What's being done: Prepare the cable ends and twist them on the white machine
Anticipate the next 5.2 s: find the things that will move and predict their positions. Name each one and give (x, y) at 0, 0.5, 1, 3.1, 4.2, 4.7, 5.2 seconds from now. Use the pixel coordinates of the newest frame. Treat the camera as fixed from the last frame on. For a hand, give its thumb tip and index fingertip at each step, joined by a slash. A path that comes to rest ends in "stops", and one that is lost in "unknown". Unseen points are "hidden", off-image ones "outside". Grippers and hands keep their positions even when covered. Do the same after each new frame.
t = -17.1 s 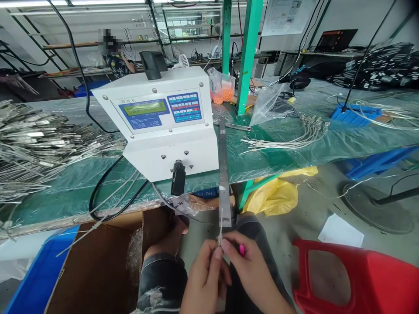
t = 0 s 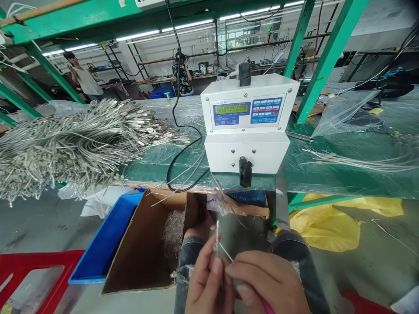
thin grey-white cable with stripped end: (217, 248) (219, 248) (226, 251) (214, 250) (213, 245) stops
pink-handled metal pick tool: (259, 298) (256, 294) (264, 275) (301, 252) (253, 277) (252, 277) (271, 247)
left hand: (223, 255)/(219, 238) (226, 258)/(217, 238) (231, 258)/(231, 243) (217, 256)/(218, 244) (215, 250)/(214, 234) (215, 251)/(213, 235) (211, 253)/(213, 236)
right hand: (243, 284)/(228, 275) (242, 279)/(227, 269) (245, 253)/(229, 245) (280, 232)/(271, 229) (242, 273)/(231, 260) (242, 275)/(231, 260) (259, 243)/(249, 230)

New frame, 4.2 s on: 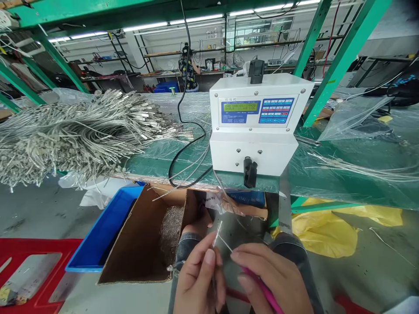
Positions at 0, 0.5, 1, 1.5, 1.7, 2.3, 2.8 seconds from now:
thin grey-white cable with stripped end: (214, 243) (214, 245) (212, 246) (206, 241) (205, 242) (220, 252) (214, 251)
pink-handled metal pick tool: (255, 279) (255, 279) (274, 249) (242, 286) (239, 283) (246, 267) (262, 289)
left hand: (217, 249)/(216, 233) (217, 250)/(215, 234) (213, 252)/(214, 235) (206, 245)/(208, 232) (207, 246)/(208, 231) (221, 258)/(225, 244) (216, 257)/(217, 245)
right hand: (244, 274)/(233, 260) (244, 276)/(233, 260) (262, 245)/(252, 231) (233, 285)/(223, 268) (231, 282)/(221, 267) (234, 258)/(224, 246) (253, 283)/(243, 274)

